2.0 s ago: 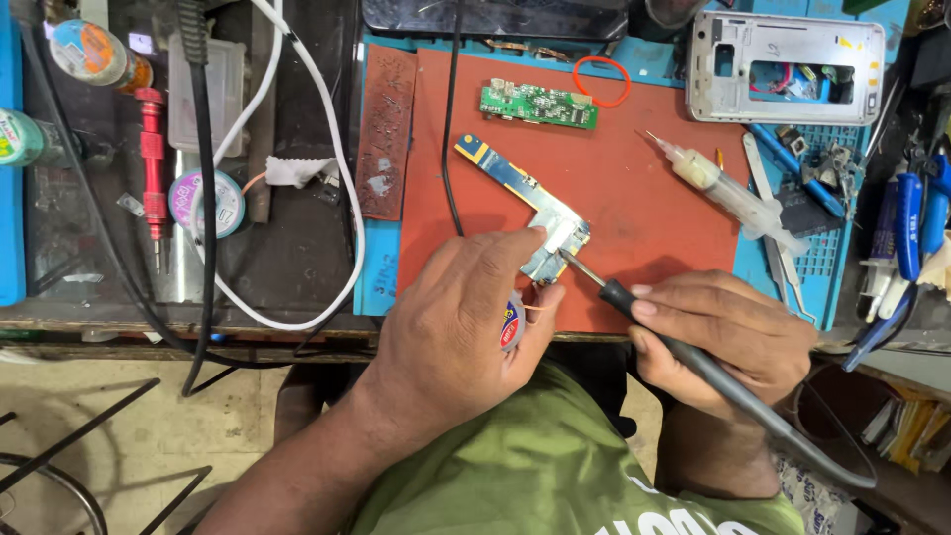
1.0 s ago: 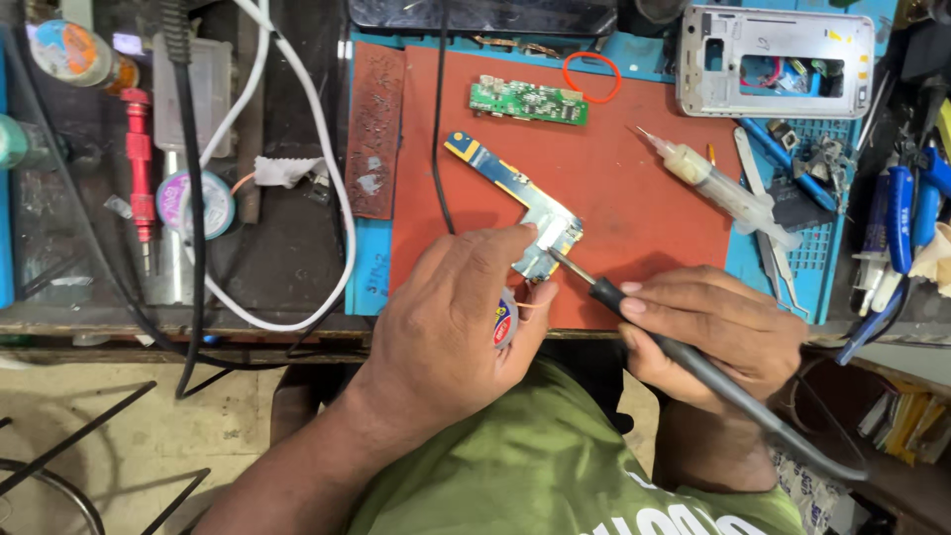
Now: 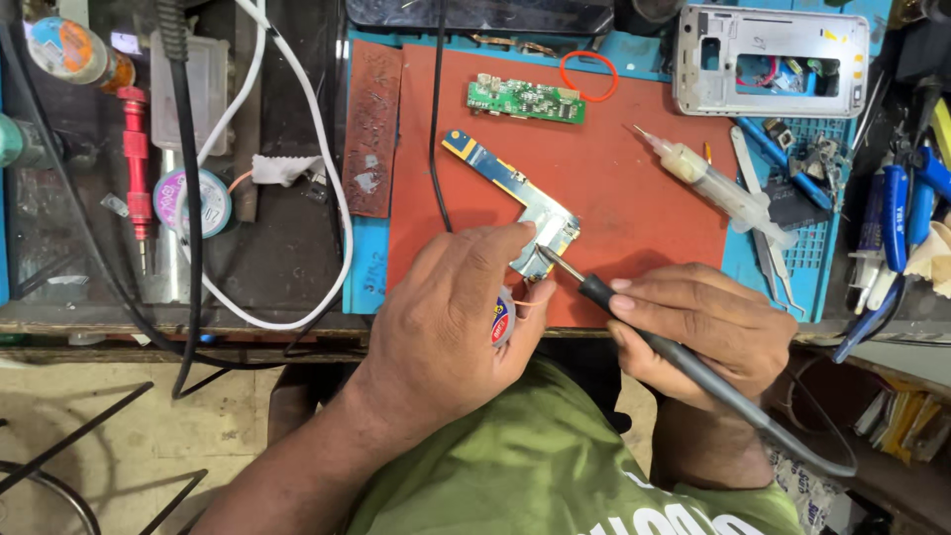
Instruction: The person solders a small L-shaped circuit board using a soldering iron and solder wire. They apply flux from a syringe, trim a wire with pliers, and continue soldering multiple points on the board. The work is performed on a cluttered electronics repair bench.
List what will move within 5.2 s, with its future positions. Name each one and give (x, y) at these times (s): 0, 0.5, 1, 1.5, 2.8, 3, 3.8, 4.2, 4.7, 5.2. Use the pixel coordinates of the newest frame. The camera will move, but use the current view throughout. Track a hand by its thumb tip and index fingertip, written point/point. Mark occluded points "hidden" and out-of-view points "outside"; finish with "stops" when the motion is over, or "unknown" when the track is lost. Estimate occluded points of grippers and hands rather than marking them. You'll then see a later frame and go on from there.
soldering iron with dark gray handle: (673, 354) (674, 348) (682, 334) (687, 336) (680, 355) (680, 357) (674, 350) (677, 340) (680, 332) (686, 339)
left hand: (545, 293)/(524, 222) (547, 291)/(527, 225) (547, 295)/(526, 224) (548, 295)/(527, 225) (549, 292)/(529, 225) (550, 291)/(530, 224) (550, 292)/(535, 220) (550, 294)/(536, 225) (548, 294)/(545, 241) (530, 280)/(532, 256)
right hand: (608, 325)/(629, 292) (607, 316)/(626, 283) (620, 302)/(639, 269) (625, 302)/(647, 273) (616, 329)/(637, 293) (616, 331)/(635, 295) (605, 317)/(627, 286) (618, 306)/(636, 277) (621, 300)/(641, 270) (630, 307)/(650, 278)

